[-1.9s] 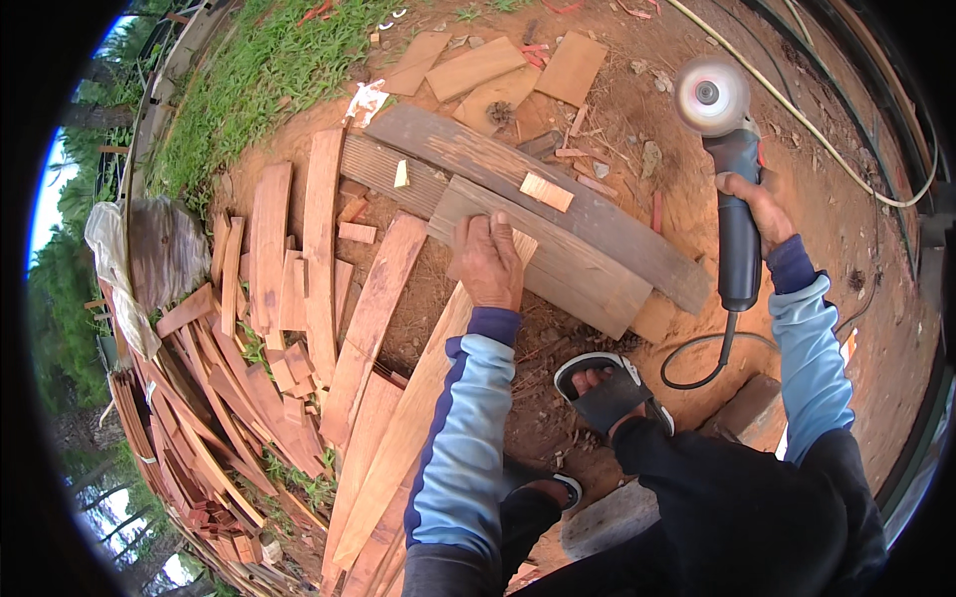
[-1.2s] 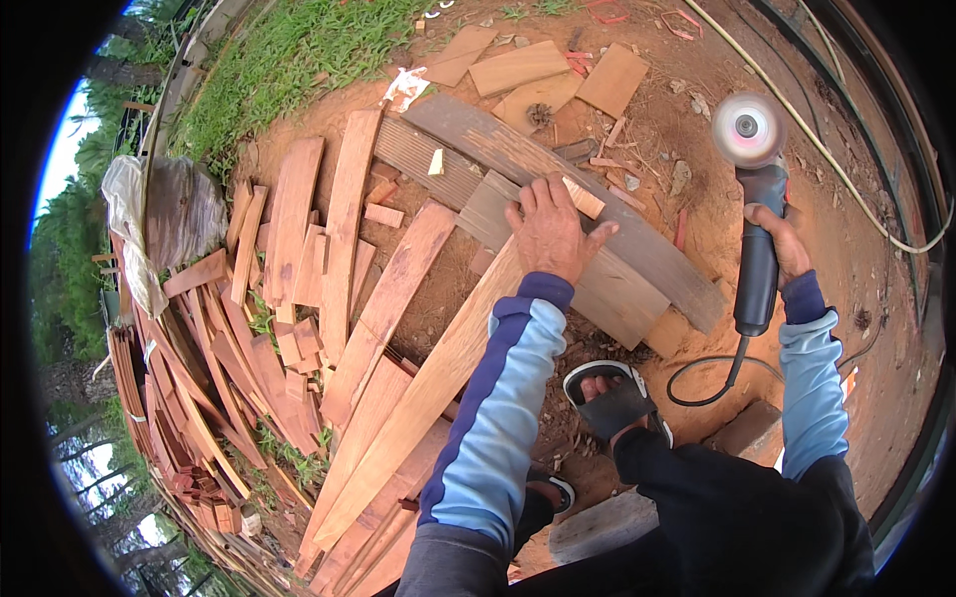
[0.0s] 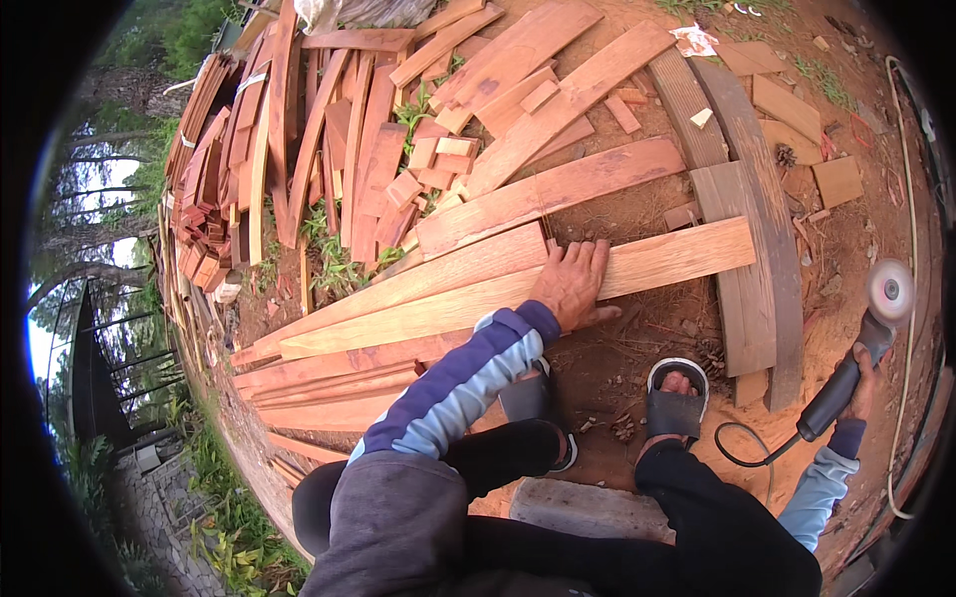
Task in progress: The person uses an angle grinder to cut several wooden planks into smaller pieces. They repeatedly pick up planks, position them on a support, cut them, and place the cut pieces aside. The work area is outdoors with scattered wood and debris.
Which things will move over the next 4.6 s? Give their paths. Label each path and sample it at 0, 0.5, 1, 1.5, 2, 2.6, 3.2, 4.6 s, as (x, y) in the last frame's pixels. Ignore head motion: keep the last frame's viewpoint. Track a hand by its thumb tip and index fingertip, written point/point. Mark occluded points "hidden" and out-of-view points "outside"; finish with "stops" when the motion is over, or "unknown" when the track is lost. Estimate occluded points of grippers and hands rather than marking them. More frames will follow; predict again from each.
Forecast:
angle grinder: (866, 346) (873, 345) (876, 337) (881, 326) (884, 330) (870, 342) (874, 332) (865, 363)
long pale wooden plank: (500, 297) (454, 301) (368, 363) (369, 413) stops
long reddish wooden plank: (411, 285) (411, 285) (411, 285) (411, 285) (411, 285) (411, 285) (404, 292) (532, 275)
left hand: (604, 302)/(595, 244) (552, 296)/(555, 252) (376, 382)/(369, 343) (395, 429)/(389, 402) (395, 422)/(388, 398) (397, 353)/(378, 321) (402, 318)/(388, 277) (532, 309)/(533, 251)
right hand: (860, 342)/(855, 350) (865, 335)/(860, 341) (864, 335)/(860, 342) (854, 312)/(852, 322) (857, 313)/(855, 323) (865, 331)/(860, 339) (858, 324)/(855, 333) (858, 354)/(855, 356)

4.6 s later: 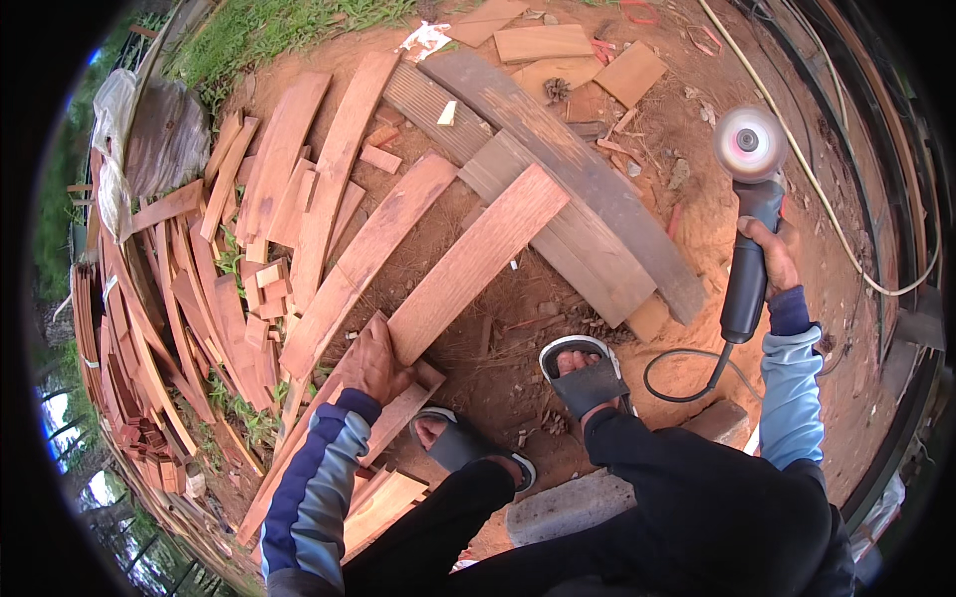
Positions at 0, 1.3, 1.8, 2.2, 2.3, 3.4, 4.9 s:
angle grinder: (756, 218) (745, 221) (739, 219) (711, 214) (701, 217) (672, 227) (668, 224)
long reddish wooden plank: (403, 334) (407, 332) (412, 328) (414, 326) (416, 326) (421, 319) (419, 317)
left hand: (407, 371)/(377, 323) (413, 368)/(384, 330) (443, 350)/(407, 304) (496, 288)/(455, 258) stops
right hand: (741, 216)/(742, 217) (731, 228)/(733, 221) (726, 227)/(728, 216) (696, 234)/(703, 208) (689, 238)/(697, 208) (666, 255)/(679, 210) (666, 254)/(675, 206)

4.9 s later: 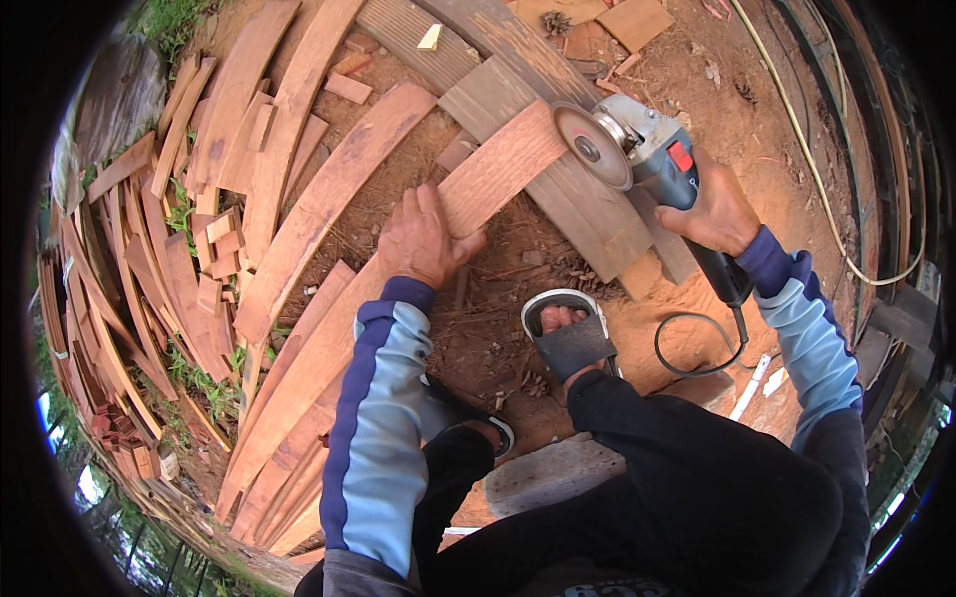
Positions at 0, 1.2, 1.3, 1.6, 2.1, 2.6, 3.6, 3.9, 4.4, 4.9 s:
angle grinder: (672, 179) (664, 176) (663, 176) (660, 172) (659, 166) (663, 163) (653, 152) (649, 150) (646, 144) (647, 138)
long reddish wooden plank: (387, 269) (384, 274) (383, 274) (383, 274) (382, 273) (382, 277) (377, 287) (376, 289) (375, 290) (370, 295)
right hand: (669, 210)/(679, 161) (664, 204)/(682, 167) (663, 203)/(682, 169) (662, 200)/(680, 165) (659, 194)/(677, 159) (655, 191)/(669, 151) (651, 180)/(663, 136) (649, 175)/(666, 139) (644, 171)/(661, 137) (641, 163)/(649, 121)

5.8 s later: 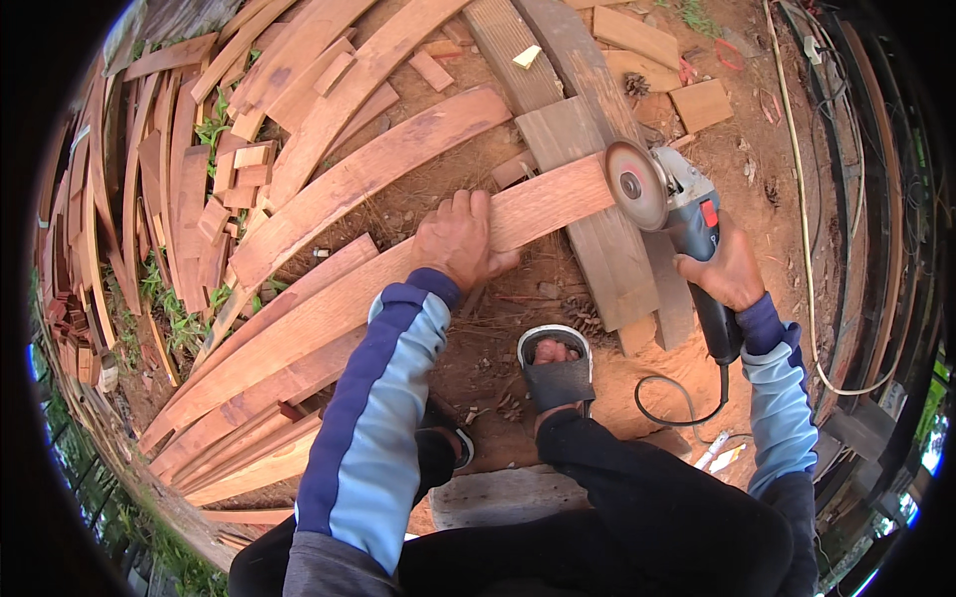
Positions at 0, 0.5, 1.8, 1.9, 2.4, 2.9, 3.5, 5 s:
angle grinder: (695, 236) (699, 255) (688, 249) (687, 251) (684, 240) (683, 230) (687, 246) (684, 222)
right hand: (681, 257)/(700, 224) (686, 275)/(706, 242) (682, 278)/(704, 242) (681, 281)/(703, 245) (679, 268)/(701, 235) (677, 258)/(696, 225) (681, 275)/(703, 241) (675, 245)/(694, 213)

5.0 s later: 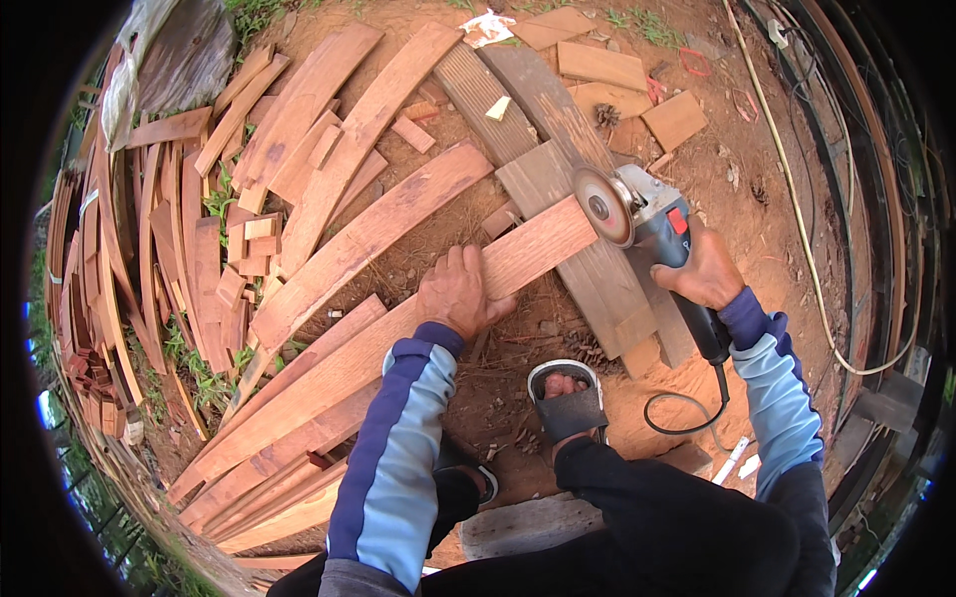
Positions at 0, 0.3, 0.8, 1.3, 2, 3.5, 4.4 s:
right hand: (661, 268)/(677, 232) (660, 264)/(674, 228) (660, 265)/(672, 229) (669, 290)/(686, 253) (661, 276)/(682, 245) (664, 283)/(684, 250) (657, 275)/(679, 244)

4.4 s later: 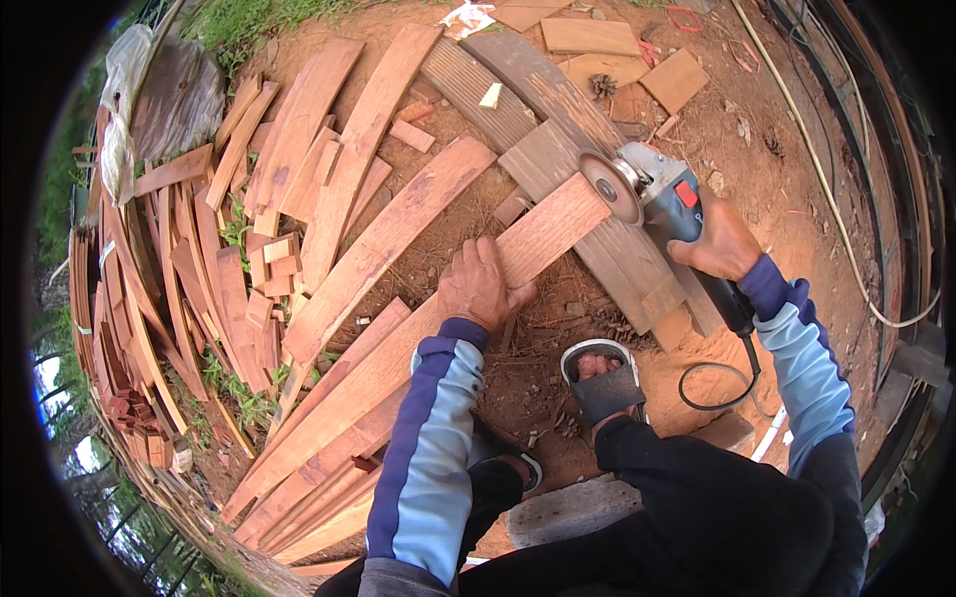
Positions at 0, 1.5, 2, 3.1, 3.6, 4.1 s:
angle grinder: (680, 216) (791, 214) (780, 227) (762, 247) (757, 246) (752, 245)
long reddish wooden plank: (417, 330) (413, 344) (452, 318) stops
left hand: (526, 283)/(487, 254) (630, 199)/(608, 161) (387, 198)/(341, 201) (754, 343)/(745, 309) (749, 344)/(739, 303) (745, 344)/(727, 303)
right hand: (678, 243)/(696, 208) (781, 214)/(783, 210) (773, 221)/(770, 228) (793, 253)/(754, 240) (777, 259)/(740, 246) (761, 256)/(727, 263)

